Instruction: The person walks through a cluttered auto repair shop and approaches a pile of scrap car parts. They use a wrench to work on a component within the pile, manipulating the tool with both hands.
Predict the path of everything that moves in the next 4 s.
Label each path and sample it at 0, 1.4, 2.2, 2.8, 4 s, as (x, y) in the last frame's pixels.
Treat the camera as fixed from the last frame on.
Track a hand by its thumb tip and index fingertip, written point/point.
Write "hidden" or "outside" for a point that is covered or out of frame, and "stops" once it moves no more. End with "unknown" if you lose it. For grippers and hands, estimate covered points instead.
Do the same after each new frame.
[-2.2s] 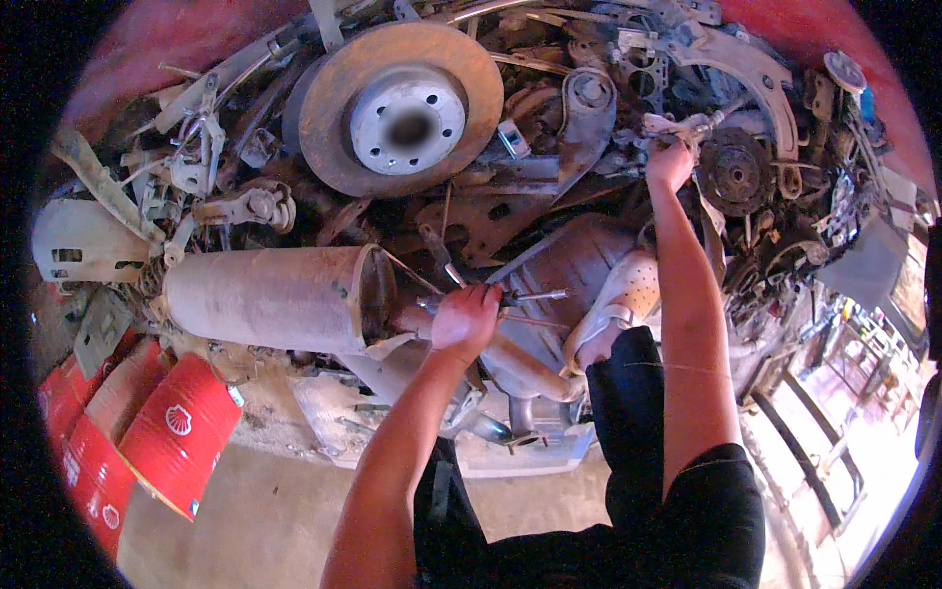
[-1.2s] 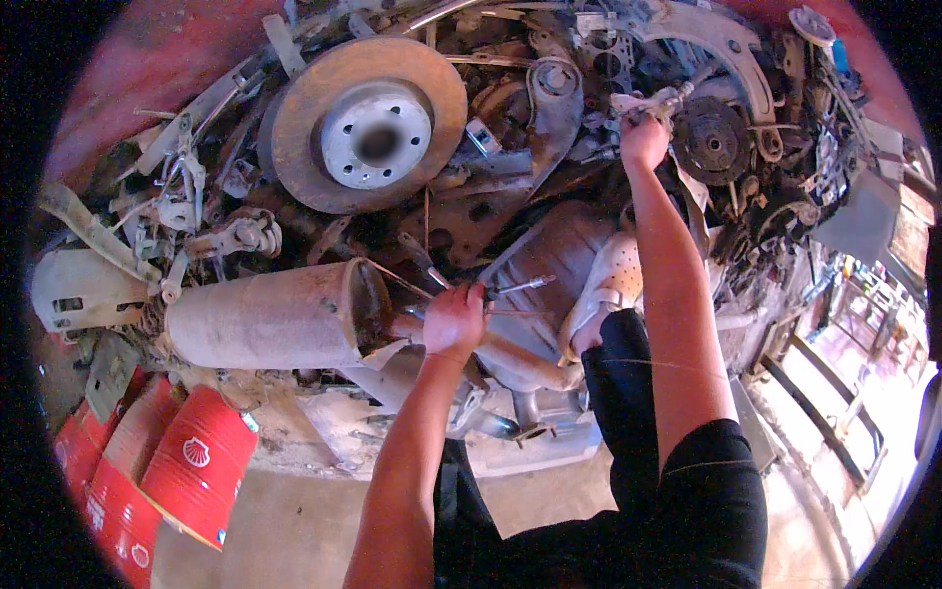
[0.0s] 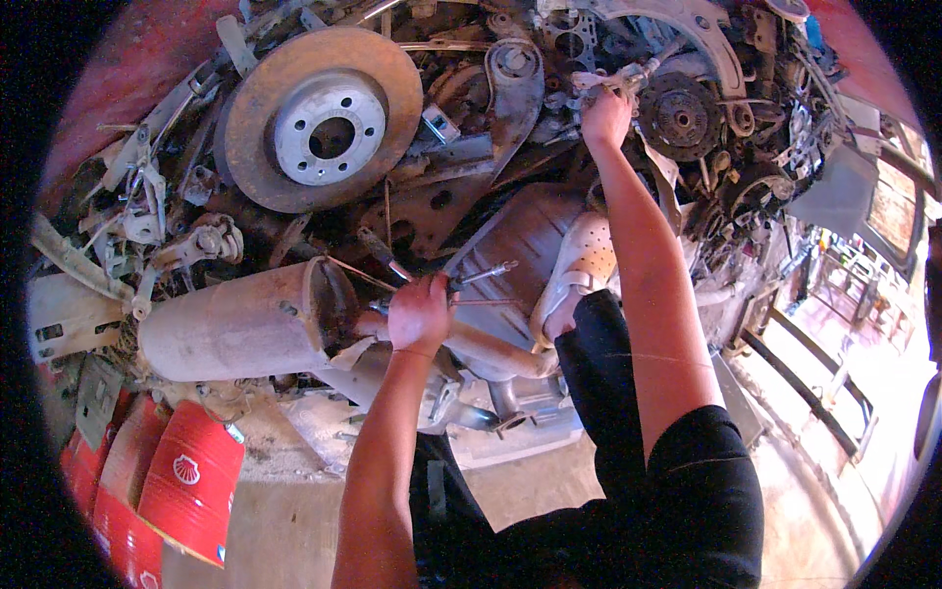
metal spanner: (598, 96) (606, 119) (611, 122) (683, 80) hidden
right hand: (596, 98)/(602, 90) (582, 119)/(614, 124) (628, 122)/(645, 104) (680, 52)/(672, 59) (569, 132)/(593, 146)

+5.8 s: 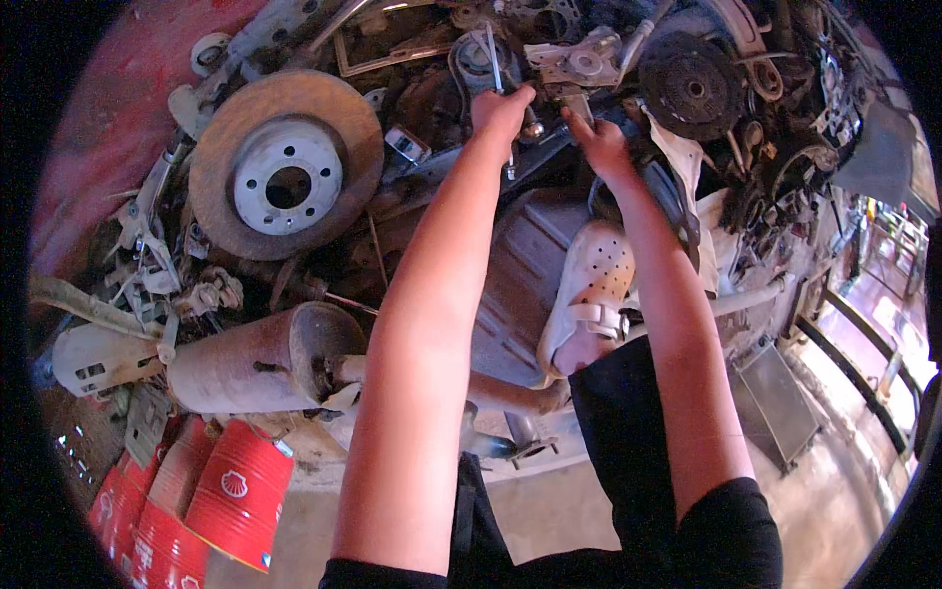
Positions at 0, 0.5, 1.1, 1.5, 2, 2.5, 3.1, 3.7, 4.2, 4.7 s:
black-handled ratchet wrench: (509, 147) (504, 217) (489, 154) (442, 229) (426, 321) (455, 316) (614, 219) (708, 57) (660, 20) (657, 23)
flat-blade screwdriver: (499, 88) (496, 157) (500, 173) (466, 248) (449, 357) (463, 359) (460, 343) (449, 343) (445, 353) (448, 353)
metal spanner: (633, 165) (663, 179) (546, 196) (500, 267) (497, 371) (526, 369) (594, 334) hidden hidden hidden
left hand: (528, 91)/(520, 104) (530, 159)/(530, 172) (512, 155)/(535, 154) (475, 219)/(520, 208) (474, 353)/(489, 338) (495, 369)/(510, 352) (497, 338)/(511, 322) (451, 323)/(437, 332) (445, 329)/(435, 341) (446, 330)/(437, 341)
right hand: (564, 116)/(578, 138) (585, 124)/(604, 140) (574, 141)/(556, 151) (557, 262)/(509, 249) (495, 373)/(505, 330) (519, 378)/(521, 330) (622, 297)/(630, 259) (719, 72)/(732, 61) (658, 35)/(679, 24) (656, 38)/(672, 24)

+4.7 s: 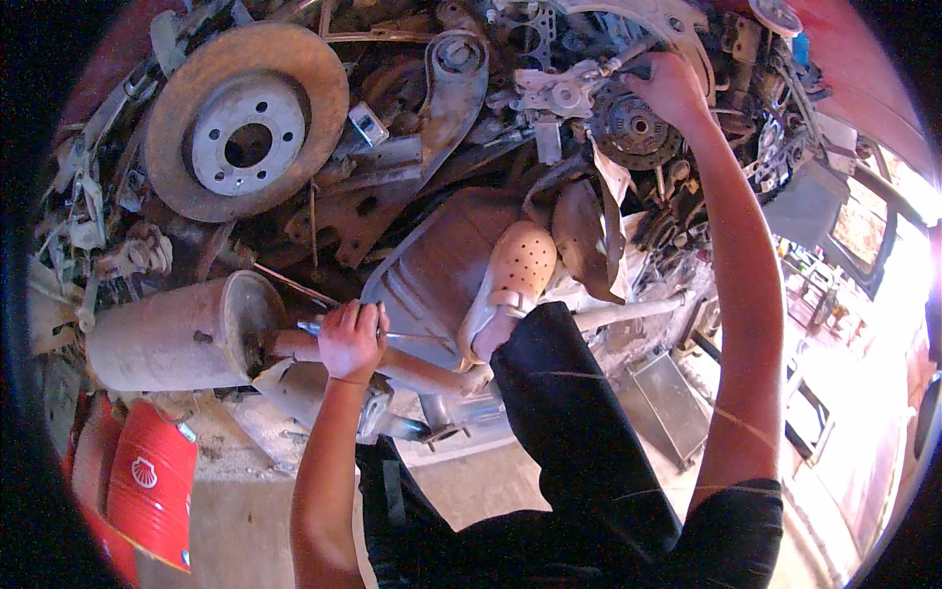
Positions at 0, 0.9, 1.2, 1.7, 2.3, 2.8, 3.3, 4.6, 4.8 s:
black-handled ratchet wrench: (630, 66) (630, 70) (619, 62) (607, 63) (622, 61) (625, 72) (621, 66) (614, 62) (614, 55)
metal spanner: hidden hidden hidden hidden (663, 97) (668, 125) (673, 125) (680, 100) (682, 84)
right hand: (624, 79)/(642, 70) (627, 79)/(650, 79) (617, 70)/(634, 62) (615, 76)/(619, 55) (623, 54)/(626, 61) (618, 77)/(634, 77) (625, 80)/(636, 68) (616, 51)/(622, 58) (614, 38)/(624, 48)

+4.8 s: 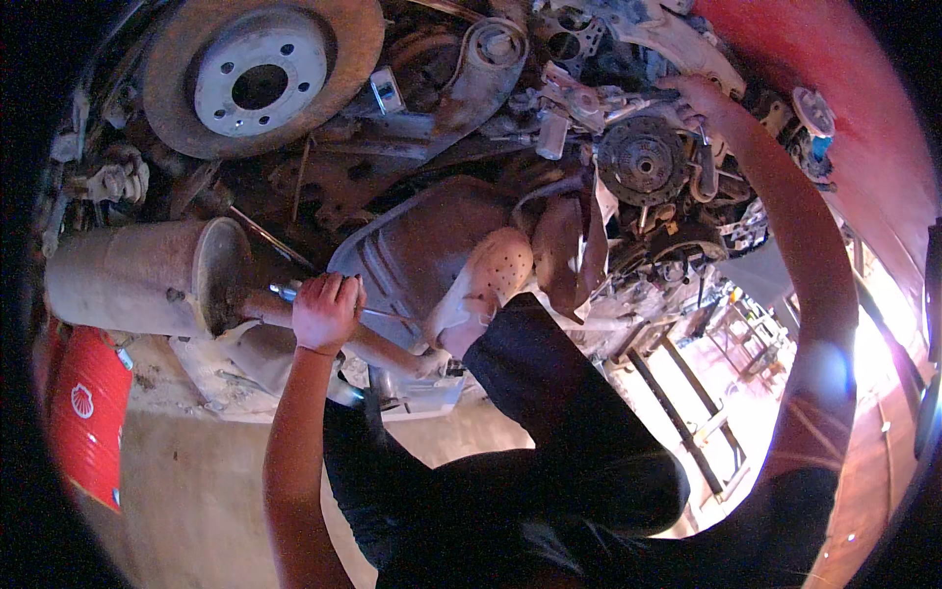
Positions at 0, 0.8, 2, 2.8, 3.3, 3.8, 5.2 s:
black-handled ratchet wrench: (651, 97) (639, 100) (650, 116) (650, 110) (660, 105) (646, 110) (622, 96)
flat-blade screwdriver: (355, 308) (557, 123) (537, 148) (537, 154) (537, 136) (545, 128) (529, 141)
metal spanner: (704, 147) (692, 164) (702, 184) (702, 170) (692, 181) hidden hidden
left hand: (358, 285)/(348, 294) (572, 144)/(545, 128) (550, 166)/(525, 155) (556, 171)/(528, 157) (549, 156)/(525, 139) (552, 147)/(529, 133) (539, 161)/(509, 148)
right hand: (658, 83)/(662, 94) (637, 94)/(652, 111) (642, 124)/(655, 118) (650, 116)/(657, 102) (653, 110)/(658, 104) (636, 101)/(656, 105) (625, 115)/(620, 95)

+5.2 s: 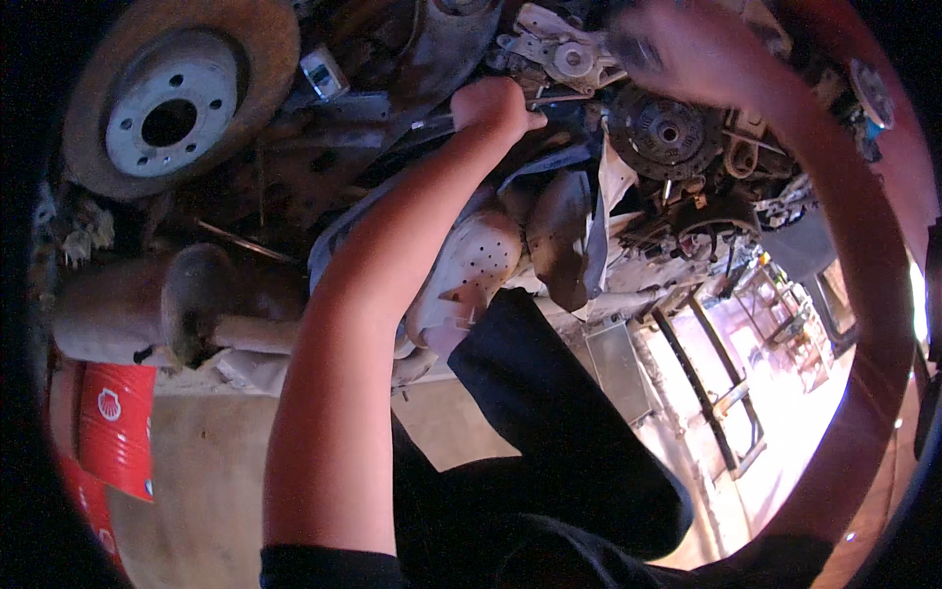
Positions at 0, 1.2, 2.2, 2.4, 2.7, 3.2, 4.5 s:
black-handled ratchet wrench: (626, 47) (575, 165) (502, 475) (476, 456) (474, 384) (530, 360) (687, 92)
flat-blade screwdriver: (515, 105) (410, 157) (192, 459) (184, 453) (180, 421) (185, 304) (521, 112)
left hand: (529, 128)/(491, 116) (428, 158)/(436, 179) (197, 448)/(206, 454) (188, 440)/(198, 442) (190, 406)/(201, 398) (214, 283)/(234, 272) (517, 118)/(510, 122)
right hand: (631, 74)/(624, 46) (584, 191)/(620, 169) (503, 484)/(514, 476) (478, 464)/(489, 456) (469, 391)/(483, 380) (542, 384)/(554, 364) (685, 104)/(691, 97)

